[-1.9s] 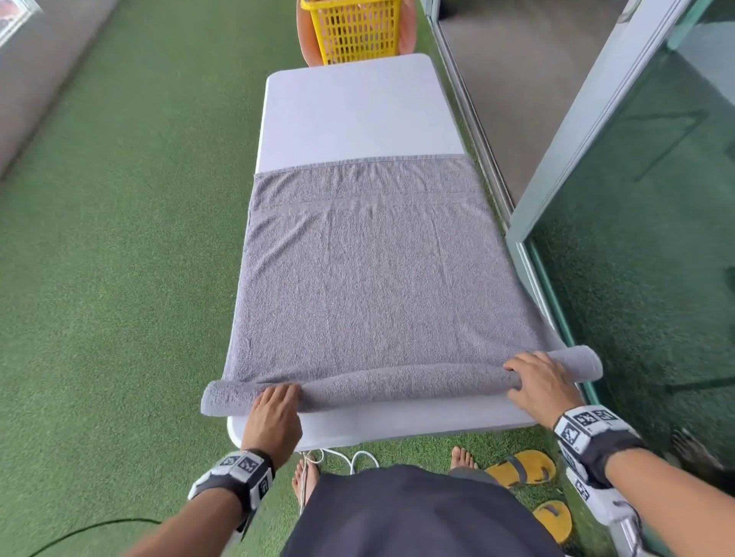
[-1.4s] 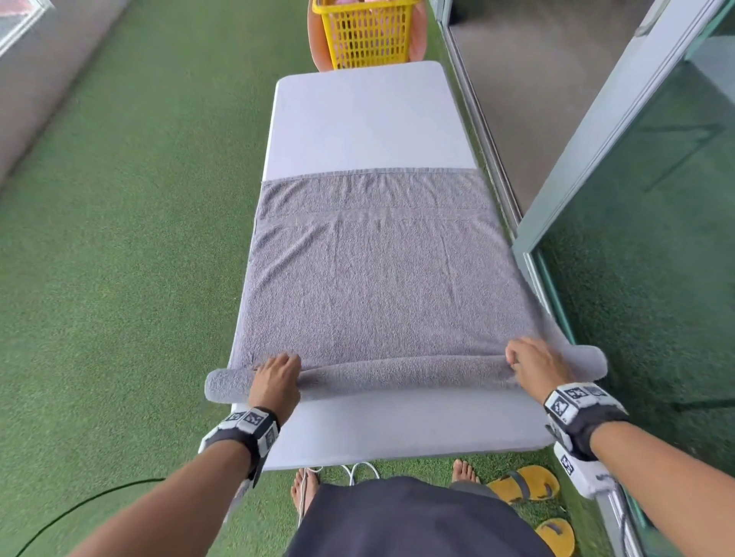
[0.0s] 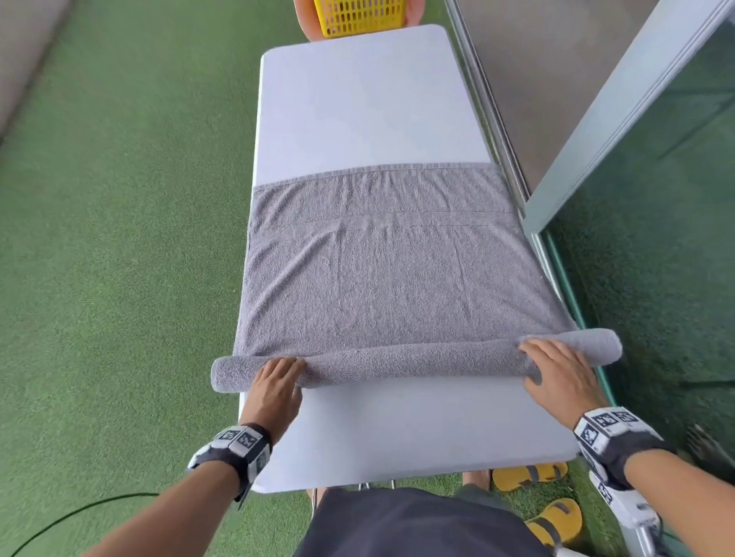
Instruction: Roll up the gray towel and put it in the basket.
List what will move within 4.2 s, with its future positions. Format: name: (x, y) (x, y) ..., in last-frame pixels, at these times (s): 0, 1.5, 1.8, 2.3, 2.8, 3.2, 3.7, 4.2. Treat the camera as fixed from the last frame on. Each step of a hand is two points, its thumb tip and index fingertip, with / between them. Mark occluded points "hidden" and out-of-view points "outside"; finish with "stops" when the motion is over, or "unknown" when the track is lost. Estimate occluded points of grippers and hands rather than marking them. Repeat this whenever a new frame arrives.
gray towel: (396, 285) (396, 343) (402, 357) (405, 357) (408, 371) (408, 390) (410, 392) (408, 365)
left hand: (297, 399)/(301, 370) (283, 480)/(283, 450) (275, 438)/(278, 396) (285, 416)/(281, 380) (278, 411)/(279, 386) (290, 442)/(291, 414) (288, 424)/(282, 391) (280, 373)/(280, 351)
right hand: (526, 387)/(522, 355) (520, 425)/(509, 394) (532, 408)/(521, 374) (527, 393)/(520, 362) (543, 406)/(524, 375) (534, 429)/(519, 394) (531, 403)/(519, 371) (518, 358)/(510, 336)

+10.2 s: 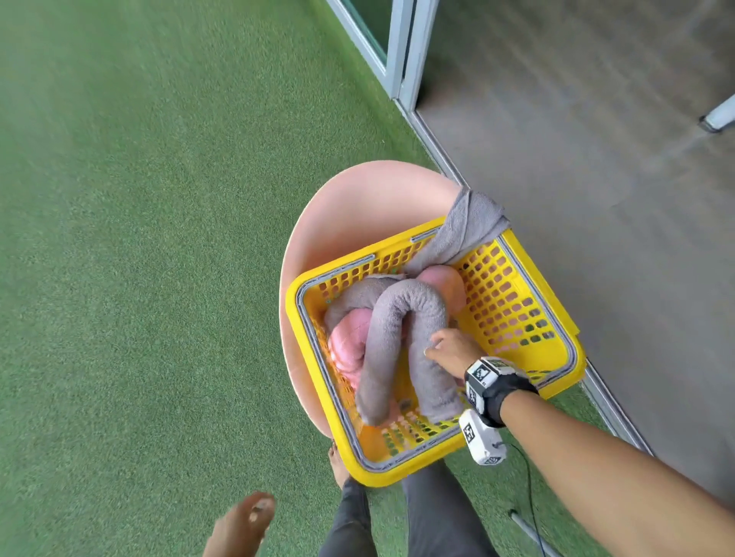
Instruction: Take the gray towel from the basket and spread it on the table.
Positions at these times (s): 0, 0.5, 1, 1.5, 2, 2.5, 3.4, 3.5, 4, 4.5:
gray towel: (404, 316) (455, 385) stops
gray towel: (459, 232) (461, 224) (460, 212) (600, 117) outside outside outside outside outside outside
right hand: (428, 351)/(433, 348) (478, 235)/(459, 232) (470, 217)/(471, 213) (646, 38)/(642, 37) outside unknown

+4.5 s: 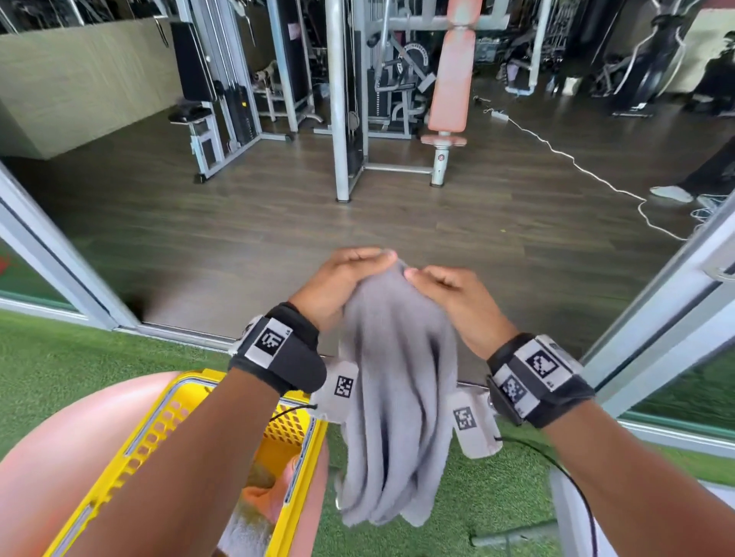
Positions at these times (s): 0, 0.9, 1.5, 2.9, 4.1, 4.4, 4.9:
gray towel: (396, 396) (478, 539) outside hidden outside outside outside
left hand: (395, 259)/(400, 275) (452, 390)/(437, 413) outside outside unknown
right hand: (404, 279)/(410, 300) (497, 463)/(506, 487) outside outside outside outside outside

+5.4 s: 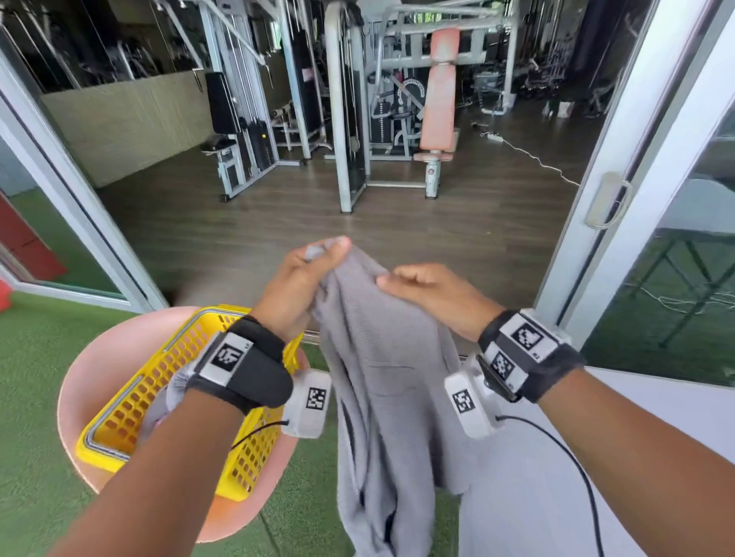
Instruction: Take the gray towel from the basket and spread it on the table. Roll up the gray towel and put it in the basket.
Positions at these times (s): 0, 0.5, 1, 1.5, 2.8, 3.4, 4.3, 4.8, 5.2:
gray towel: (390, 396) (392, 408) (392, 405) (397, 427) (534, 511) (638, 525) outside (733, 536) outside
left hand: (348, 243)/(350, 260) (337, 257)/(329, 275) (380, 284)/(356, 310) (351, 469)/(354, 471) outside outside outside outside outside
right hand: (379, 282)/(389, 304) (388, 312)/(401, 330) (430, 316)/(447, 327) (465, 283)/(455, 284) (644, 481)/(631, 436) outside outside outside outside

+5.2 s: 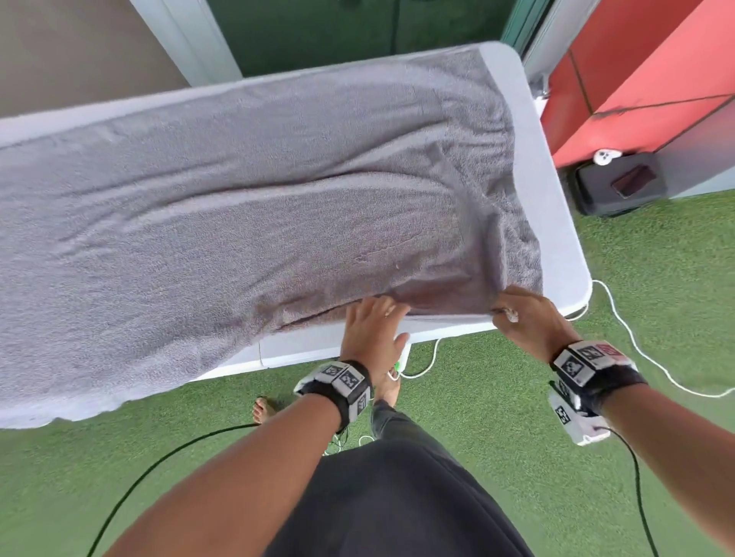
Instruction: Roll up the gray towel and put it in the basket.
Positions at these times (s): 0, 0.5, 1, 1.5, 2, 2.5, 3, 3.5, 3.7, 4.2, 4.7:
gray towel: (241, 224) (259, 228) (251, 240) (265, 230) (233, 239) (200, 255) (200, 255) (200, 255) (200, 255) (200, 255) (192, 273)
left hand: (408, 330)/(406, 307) (428, 346)/(428, 345) (397, 371)/(403, 371) (198, 388)/(212, 381) outside/(2, 394) unknown
right hand: (494, 314)/(495, 320) (464, 336)/(456, 332) (494, 360)/(486, 357) (319, 368)/(318, 357) (147, 381)/(144, 383) unknown

